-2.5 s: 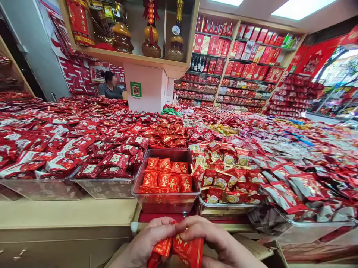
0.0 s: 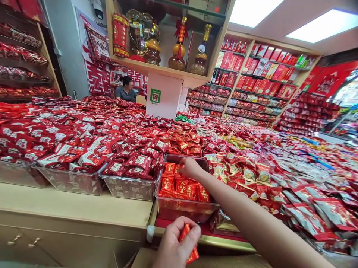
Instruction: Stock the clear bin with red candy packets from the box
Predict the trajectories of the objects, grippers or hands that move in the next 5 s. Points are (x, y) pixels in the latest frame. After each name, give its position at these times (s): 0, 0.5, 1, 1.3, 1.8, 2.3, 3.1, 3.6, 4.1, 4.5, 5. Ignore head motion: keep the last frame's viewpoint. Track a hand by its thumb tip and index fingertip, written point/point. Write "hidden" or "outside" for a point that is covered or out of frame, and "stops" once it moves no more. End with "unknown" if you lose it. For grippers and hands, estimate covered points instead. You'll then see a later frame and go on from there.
red candy packet: (189, 244) (189, 243) (190, 244) (190, 249) (185, 230) (202, 228) (211, 223) (208, 232) (202, 234) (186, 223) (186, 221)
left hand: (200, 224)/(198, 233) (202, 224)/(199, 232) (200, 222)/(198, 231) (194, 216)/(196, 228) (179, 205)/(184, 205) (199, 222)/(198, 218) (201, 224)/(199, 222) (195, 221)/(193, 230) unknown
right hand: (179, 167)/(180, 165) (178, 169)/(179, 167) (173, 169)/(174, 165) (170, 171)/(172, 167) (182, 214)/(189, 218) (210, 231)/(203, 208) (215, 212)/(221, 218) (215, 219)/(227, 229) (207, 224)/(217, 228) (191, 241)/(188, 234) (195, 239)/(187, 236)

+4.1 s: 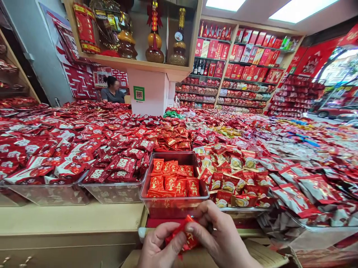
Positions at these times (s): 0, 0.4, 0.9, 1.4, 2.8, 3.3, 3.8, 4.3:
red candy packet: (184, 235) (169, 226) (169, 223) (174, 170) hidden hidden hidden hidden
red candy packet: hidden hidden hidden hidden hidden hidden (189, 251) (188, 221)
right hand: (189, 224)/(200, 226) (175, 243)/(172, 236) (176, 242)/(171, 238) (178, 181)/(178, 182) unknown

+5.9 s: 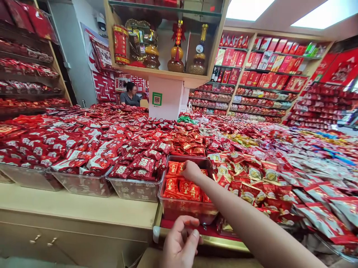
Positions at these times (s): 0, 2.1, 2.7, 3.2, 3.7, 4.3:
red candy packet: hidden hidden (204, 233) (200, 235) (189, 224) (180, 215)
red candy packet: hidden outside (224, 242) (222, 243) (233, 248) (220, 191)
left hand: (198, 228)/(197, 223) (191, 233)/(214, 218) (221, 238)/(210, 219) (225, 248)/(208, 223) unknown
right hand: (181, 166)/(182, 166) (215, 266)/(211, 256) (220, 216)/(223, 227) (220, 224)/(221, 236) (229, 241)/(227, 234) (225, 192)/(222, 191)

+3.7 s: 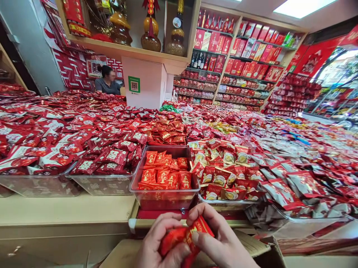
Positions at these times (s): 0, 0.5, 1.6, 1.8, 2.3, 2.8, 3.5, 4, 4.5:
red candy packet: (156, 219) (147, 210) (147, 213) (151, 214) (172, 155) (148, 160) hidden hidden hidden
red candy packet: (196, 237) (187, 181) hidden hidden hidden hidden hidden hidden hidden
right hand: (191, 231)/(193, 223) (192, 182)/(189, 182) unknown

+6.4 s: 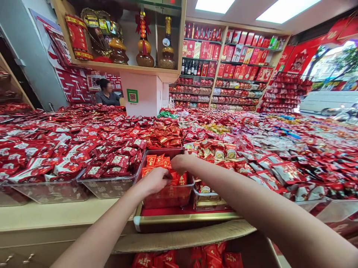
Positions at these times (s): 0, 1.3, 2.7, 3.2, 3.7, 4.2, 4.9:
red candy packet: hidden hidden hidden (193, 214) (187, 201) (182, 202) (177, 207)
red candy packet: hidden hidden hidden (181, 222) (172, 202) (170, 205) (157, 201)
left hand: (174, 180)/(172, 181) (183, 181)/(186, 183) (182, 183)/(185, 177) (200, 228)/(192, 186) (185, 206)/(173, 190) (189, 220)/(176, 196) (176, 202)/(168, 191)

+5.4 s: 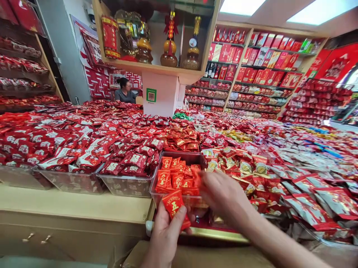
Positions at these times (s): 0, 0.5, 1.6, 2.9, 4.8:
red candy packet: (175, 208) (174, 211) (185, 212) (218, 206) hidden
left hand: (185, 207)/(180, 200) (185, 209)/(181, 205) (196, 222)/(179, 187) (219, 264)/(209, 223) (223, 260)/(215, 253)
right hand: (203, 186)/(200, 187) (180, 171)/(182, 169) (187, 219)/(182, 199) (221, 203)/(220, 206) outside

